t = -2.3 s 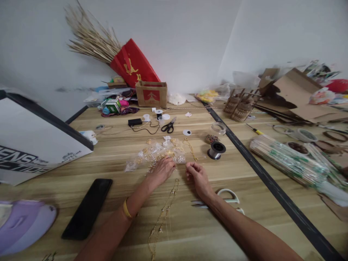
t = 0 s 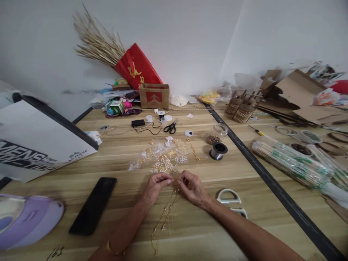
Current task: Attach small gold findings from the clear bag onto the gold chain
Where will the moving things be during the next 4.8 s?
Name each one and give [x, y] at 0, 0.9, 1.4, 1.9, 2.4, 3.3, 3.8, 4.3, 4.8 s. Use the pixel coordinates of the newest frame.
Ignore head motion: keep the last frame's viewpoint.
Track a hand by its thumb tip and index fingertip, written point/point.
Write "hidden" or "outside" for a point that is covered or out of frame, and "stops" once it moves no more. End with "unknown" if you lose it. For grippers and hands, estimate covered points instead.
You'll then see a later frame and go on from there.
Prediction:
right hand: [179, 181]/[179, 185] [178, 186]/[178, 189] [178, 187]/[178, 189] [177, 187]/[178, 189] [177, 187]/[178, 189] [176, 185]/[177, 188] [185, 172]/[183, 180] [191, 164]/[186, 171] [184, 174]/[183, 171]

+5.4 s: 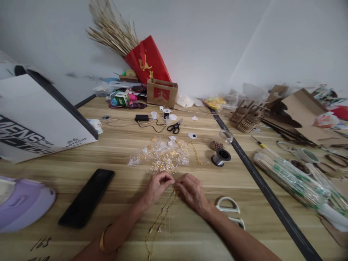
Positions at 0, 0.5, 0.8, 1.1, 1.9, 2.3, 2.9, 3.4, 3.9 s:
left hand: [174, 181]/[173, 184] [172, 179]/[171, 181] [162, 164]/[160, 166] [158, 165]/[159, 167] [162, 173]/[163, 176] [161, 170]/[165, 171] [162, 176]/[164, 180] [162, 175]/[165, 179] [160, 180]/[163, 183]

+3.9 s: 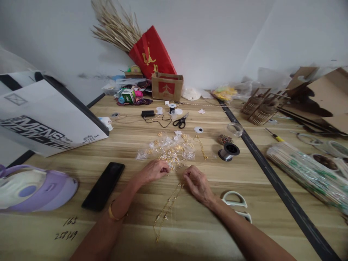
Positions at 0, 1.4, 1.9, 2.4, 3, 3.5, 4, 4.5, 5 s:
left hand: [166, 173]/[169, 176] [171, 171]/[172, 173] [177, 173]/[175, 172] [176, 173]/[175, 170] [177, 175]/[177, 175] [178, 176]/[178, 175] stops
right hand: [186, 175]/[185, 179] [190, 168]/[190, 171] [187, 174]/[187, 178] [186, 176]/[185, 179] [185, 178]/[184, 181] stops

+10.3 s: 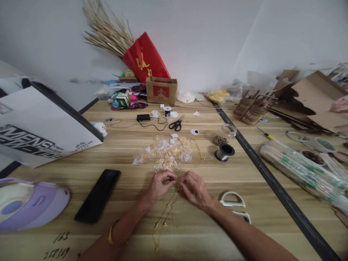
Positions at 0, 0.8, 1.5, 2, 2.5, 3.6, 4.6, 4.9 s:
left hand: [175, 181]/[177, 181] [177, 181]/[178, 181] [179, 182]/[176, 180] [171, 175]/[171, 174] [140, 172]/[142, 175] [143, 180]/[139, 172] [160, 172]/[160, 161] [169, 181]/[166, 164]

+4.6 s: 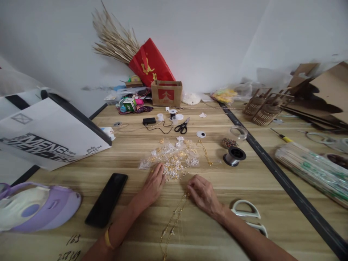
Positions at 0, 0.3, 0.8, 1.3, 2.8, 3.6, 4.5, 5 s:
left hand: [166, 177]/[166, 165] [176, 186]/[172, 169] [175, 189]/[176, 173] [172, 185]/[175, 173] [175, 180]/[179, 183] [173, 181]/[174, 185] [177, 184]/[177, 189] [182, 174]/[182, 177]
right hand: [190, 186]/[189, 189] [191, 186]/[189, 188] [190, 186]/[189, 189] [189, 185]/[188, 189] [190, 185]/[190, 189] [190, 180]/[189, 182] [183, 190]/[183, 194] [191, 178]/[192, 181]

